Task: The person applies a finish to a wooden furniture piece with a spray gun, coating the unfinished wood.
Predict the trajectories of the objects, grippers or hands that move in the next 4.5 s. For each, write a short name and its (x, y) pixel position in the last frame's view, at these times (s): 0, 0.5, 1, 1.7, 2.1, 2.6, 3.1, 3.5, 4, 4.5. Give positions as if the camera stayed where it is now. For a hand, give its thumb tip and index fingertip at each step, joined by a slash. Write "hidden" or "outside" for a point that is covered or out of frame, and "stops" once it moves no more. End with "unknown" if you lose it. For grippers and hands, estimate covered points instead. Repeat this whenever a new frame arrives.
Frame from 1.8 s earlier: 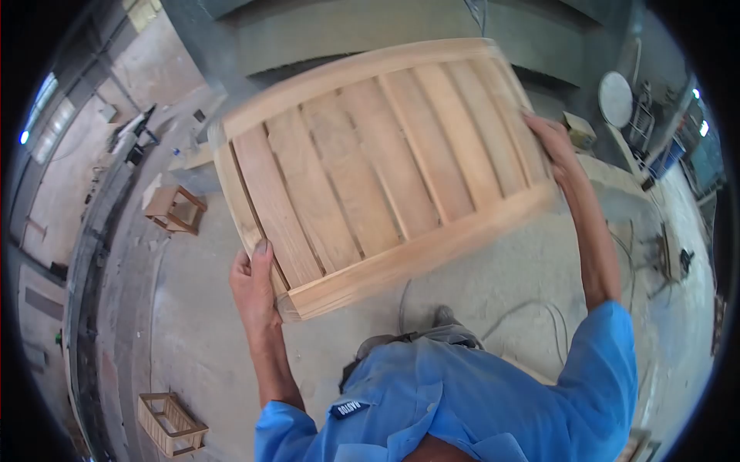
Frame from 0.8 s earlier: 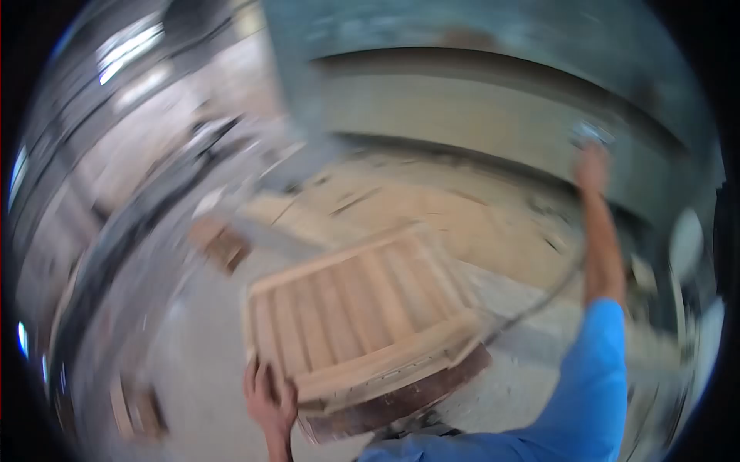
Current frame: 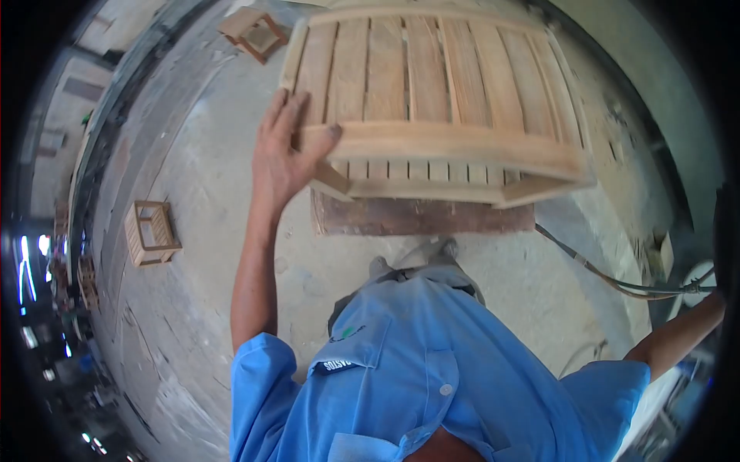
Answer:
slatted wooden bench: (431, 122) (439, 139) (429, 178) (415, 161) (417, 160) (420, 159) (407, 163) (407, 162) (418, 166) (421, 161)
metal spray gun with hose: hidden (652, 191) (493, 301) (427, 242) (441, 221) (457, 236) (441, 247) (456, 228) (479, 256) (494, 255)

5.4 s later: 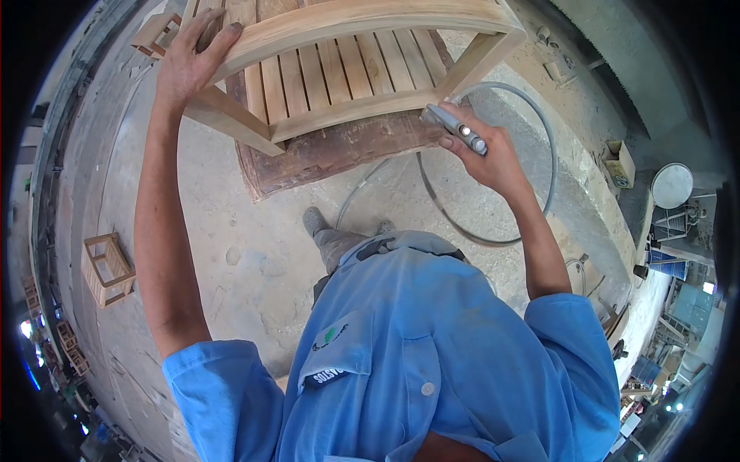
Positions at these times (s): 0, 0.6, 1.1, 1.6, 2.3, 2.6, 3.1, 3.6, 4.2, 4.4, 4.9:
slatted wooden bench: (341, 49) (342, 48) (332, 42) (305, 38) (293, 37) (301, 38) (326, 41) (357, 36) (287, 60) (261, 68) (286, 50)
metal spray gun with hose: (456, 127) (465, 115) (466, 107) (416, 107) (317, 101) (287, 81) (428, 52) (503, 171) (454, 220) (401, 226) (453, 258)
left hand: (232, 30)/(218, 11) (234, 29)/(218, 10) (232, 27)/(213, 10) (226, 27)/(206, 13) (222, 21)/(203, 11) (222, 21)/(203, 11) (223, 20)/(208, 12) (225, 29)/(216, 16) (222, 75)/(217, 38) (214, 81)/(208, 46) (210, 81)/(199, 44)
right hand: (441, 136)/(441, 100) (450, 125)/(453, 92) (452, 113)/(455, 81) (400, 120)/(402, 89) (301, 121)/(299, 84) (275, 99)/(273, 68) (408, 57)/(425, 39) (487, 174)/(502, 150) (420, 213)/(478, 197) (375, 221)/(416, 205) (418, 255)/(466, 232)

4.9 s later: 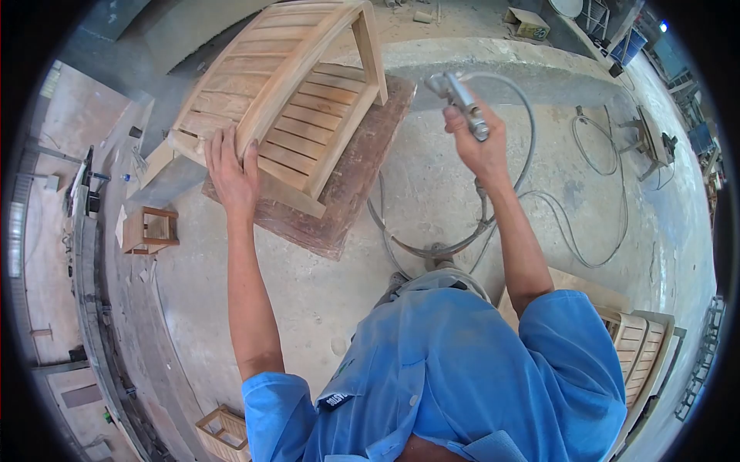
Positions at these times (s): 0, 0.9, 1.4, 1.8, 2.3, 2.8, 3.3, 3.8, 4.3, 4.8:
slatted wooden bench: (289, 98) (306, 82) (264, 78) (257, 71) (267, 82) (268, 93) (272, 91) (270, 87) (271, 76) (287, 78)
metal spray gun with hose: (460, 102) (490, 85) (298, 105) (366, 18) (428, 76) (372, 143) (449, 86) (420, 90) (366, 91) (324, 63)
left hand: (252, 145)/(228, 128) (262, 169)/(254, 174) (218, 138)/(211, 151) (206, 132)/(199, 142) (202, 134)/(201, 145) (202, 142)/(195, 157) (201, 142)/(193, 159) (205, 138)/(196, 154) (192, 77)/(174, 68) (215, 72)/(205, 70)
right hand: (444, 112)/(453, 90) (493, 92)/(477, 81) (305, 120)/(293, 93) (362, 22)/(359, 28) (421, 78)/(422, 74) (376, 149)/(363, 136) (441, 91)/(441, 84) (413, 97)/(416, 84) (366, 96)/(360, 91) (330, 67)/(315, 68)

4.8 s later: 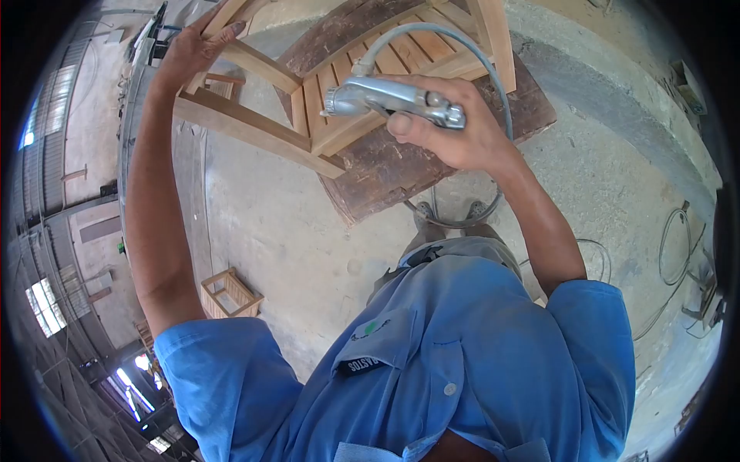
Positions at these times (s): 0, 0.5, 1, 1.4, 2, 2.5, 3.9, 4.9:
slatted wooden bench: (347, 58) (353, 64) (351, 41) (351, 35) (367, 73) (362, 59) (328, 80) (328, 80)
metal spray gun with hose: (391, 100) (435, 157) (452, 152) (564, 181) (431, 273) (463, 320) (525, 303) (502, 355)
worn brown turntable board: (410, 104) (410, 104) (410, 104) (410, 104) (411, 128) (403, 121) (416, 103) (416, 103)
left hand: (234, 29)/(230, 13) (240, 8)/(226, 6) (224, 13)/(204, 9) (229, 71)/(205, 38) (274, 142)/(245, 112) (241, 144)/(209, 126) (362, 257)/(352, 241) (367, 313)/(364, 302)
right hand: (392, 134)/(378, 92) (434, 176)/(424, 149) (450, 165)/(453, 137) (521, 190)/(571, 148) (416, 280)/(442, 257) (448, 331)/(469, 301) (508, 313)/(527, 286) (495, 371)/(506, 335)

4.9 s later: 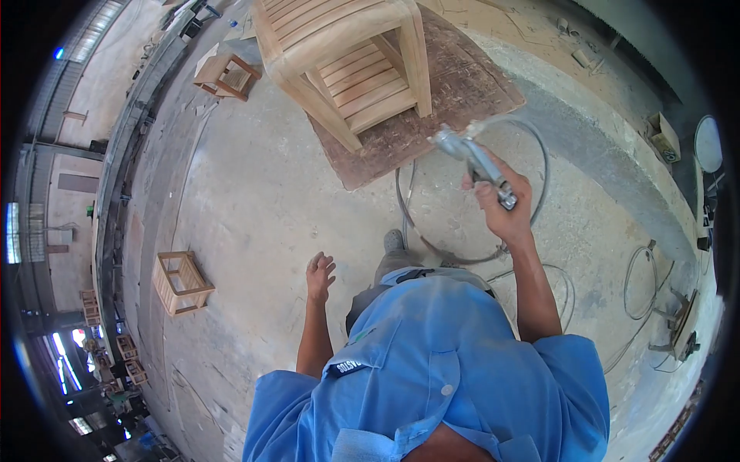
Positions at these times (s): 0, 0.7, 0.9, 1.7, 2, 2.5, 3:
slatted wooden bench: (347, 58) (347, 58) (350, 50) (333, 40) (310, 24) (296, 18) (301, 10)
metal spray gun with hose: (476, 164) (454, 98) (457, 106) (424, 104) (409, 81) (439, 46) outside
left hand: (325, 257)/(323, 253) (315, 130)/(306, 118) (314, 95)/(309, 88) (263, 31)/(263, 34) outside/(252, 1) outside outside
right hand: (474, 180)/(475, 145) (431, 116)/(453, 96) (433, 111)/(470, 101) (404, 110)/(431, 98) (400, 95)/(410, 71) (434, 61)/(435, 39) outside

